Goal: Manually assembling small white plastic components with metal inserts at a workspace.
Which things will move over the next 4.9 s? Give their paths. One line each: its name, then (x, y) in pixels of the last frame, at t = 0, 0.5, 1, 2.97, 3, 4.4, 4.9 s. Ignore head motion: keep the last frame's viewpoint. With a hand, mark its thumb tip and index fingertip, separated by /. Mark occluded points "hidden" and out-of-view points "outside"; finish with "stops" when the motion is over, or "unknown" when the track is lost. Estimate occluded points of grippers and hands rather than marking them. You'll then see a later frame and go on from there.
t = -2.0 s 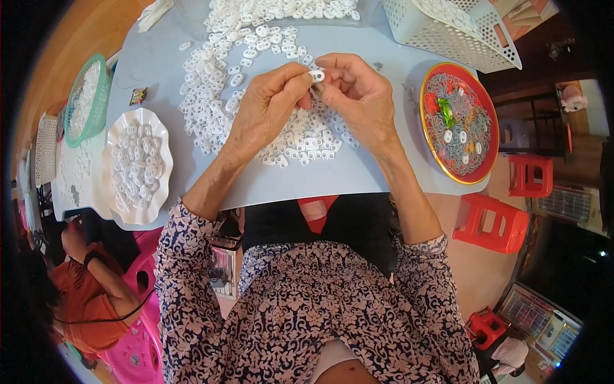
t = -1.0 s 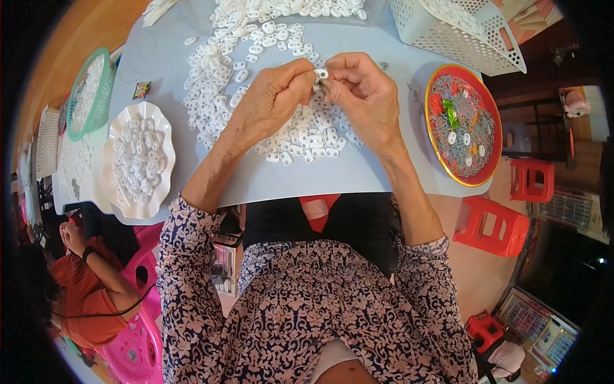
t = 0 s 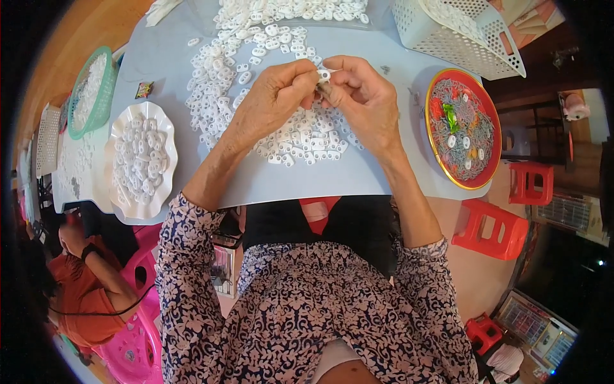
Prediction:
left hand: (312, 75)/(310, 95) (311, 79)/(310, 97) (313, 83)/(308, 100) (295, 68)/(304, 87) (297, 69)/(304, 88) (288, 43)/(290, 41) (296, 71)/(300, 64)
right hand: (326, 87)/(329, 66) (316, 98)/(319, 73) (319, 97)/(327, 80) (381, 83)/(381, 80) (378, 84)/(380, 82) (355, 44)/(344, 40) (349, 55)/(350, 55)

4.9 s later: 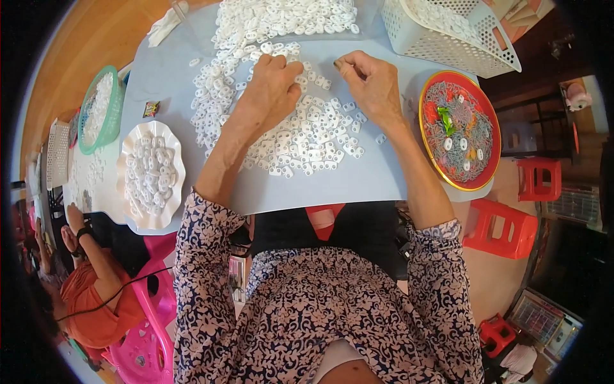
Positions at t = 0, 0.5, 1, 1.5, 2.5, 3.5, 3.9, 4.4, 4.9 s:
left hand: (293, 86)/(296, 78) (302, 79)/(302, 81) (313, 77)/(318, 86) (303, 67)/(312, 72) (270, 53)/(281, 58) (271, 56)/(281, 63) (248, 44)/(261, 48) (246, 43)/(259, 43) (261, 52)/(270, 57)
right hand: (341, 67)/(343, 66) (334, 70)/(331, 67) (328, 70)/(322, 70) (358, 51)/(358, 55) (367, 76)/(367, 71) (392, 70)/(390, 67) (343, 68)/(341, 66) (315, 67)/(312, 65) (355, 42)/(356, 39)

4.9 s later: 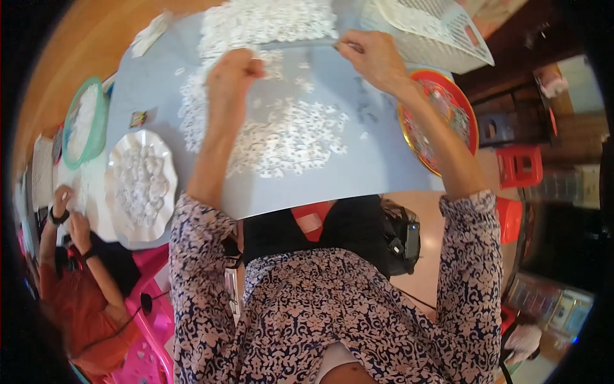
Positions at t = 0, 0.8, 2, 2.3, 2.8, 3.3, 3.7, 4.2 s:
white oval plastic shell: hidden (340, 115) hidden hidden hidden hidden (292, 81) (295, 92)
left hand: (253, 57)/(261, 63) (337, 123)/(333, 120) (260, 68)/(270, 73) (245, 60)/(256, 69) (268, 68)/(279, 76) (273, 75)/(282, 84) (289, 86)/(287, 89) (290, 99)/(289, 95)
right hand: (342, 48)/(342, 45) (294, 65)/(293, 62) (309, 55)/(306, 60) (308, 69)/(305, 69) (310, 78)/(310, 76) (348, 81)/(346, 79) (332, 89)/(330, 83) (330, 91)/(332, 87)

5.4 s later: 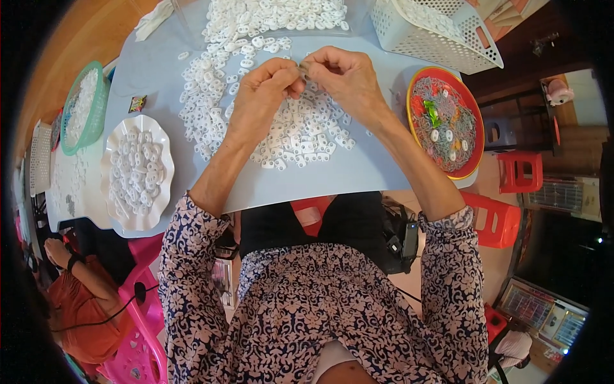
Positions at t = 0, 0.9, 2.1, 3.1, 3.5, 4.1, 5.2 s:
left hand: (292, 69)/(300, 75) (294, 74)/(303, 82) (307, 87)/(311, 92) (306, 88)/(307, 92) (307, 87)/(309, 90) (306, 91)/(306, 88) (311, 86)/(312, 89)
right hand: (310, 69)/(308, 70) (350, 91)/(347, 90) (330, 82)/(324, 77) (321, 82)/(316, 69) (321, 80)/(316, 75) (318, 80)/(316, 80) (320, 79)/(321, 81)

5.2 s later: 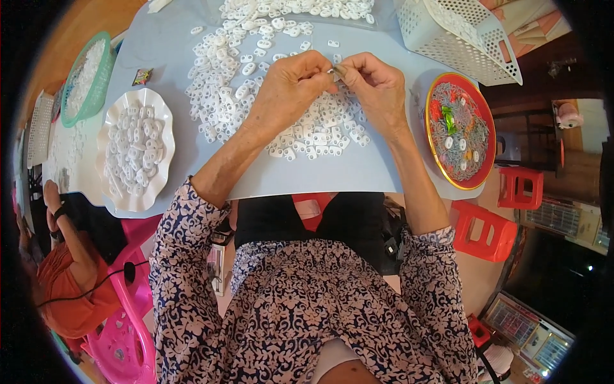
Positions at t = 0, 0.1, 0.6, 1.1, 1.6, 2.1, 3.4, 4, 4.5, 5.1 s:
flat white two-hole plastic piece: (332, 71) (334, 69) (353, 63) (342, 59) (352, 56) (358, 58) (345, 67) stops
white oval plastic shell: hidden hidden (318, 63) (318, 63) (335, 58) (338, 52) (340, 49) (343, 52) (350, 59) (348, 60)
left hand: (331, 76)/(332, 79) (333, 75)/(334, 79) (282, 39)/(287, 39) (308, 64)/(312, 56) (323, 62)/(324, 57) (333, 54)/(338, 65) (328, 47)/(335, 60) (334, 52)/(337, 62) (338, 56)/(336, 70) (339, 55)/(334, 72)
right hand: (341, 70)/(341, 72) (341, 70)/(341, 73) (356, 60)/(353, 62) (348, 66)/(343, 62) (361, 58)/(354, 53) (365, 58)/(353, 53) (350, 68)/(351, 55) (350, 70)/(353, 51) (349, 71)/(350, 53) (339, 76)/(346, 53)

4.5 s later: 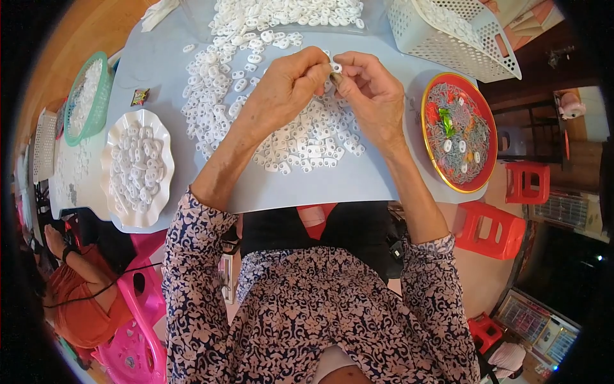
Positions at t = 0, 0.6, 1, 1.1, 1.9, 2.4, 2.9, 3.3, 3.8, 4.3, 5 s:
white oval plastic shell: (336, 68) (334, 70) (336, 73) (336, 73) (339, 77) (339, 63) (410, 7) hidden hidden hidden hidden
left hand: (324, 66)/(325, 80) (325, 65)/(323, 82) (327, 69)/(323, 87) (328, 69)/(326, 87) (328, 72)/(322, 93) (321, 68)/(324, 79) (296, 49)/(306, 60) (307, 53)/(314, 66) (317, 61)/(322, 71) (343, 84)/(346, 89) (339, 85)/(348, 94)
right hand: (338, 80)/(337, 61) (328, 85)/(333, 62) (330, 87)/(335, 65) (331, 88)/(336, 67) (331, 88)/(338, 72) (347, 67)/(343, 59) (422, 25)/(421, 22) (408, 83)/(410, 87) (397, 86)/(400, 86) (354, 73)/(350, 73) (355, 83)/(351, 81)

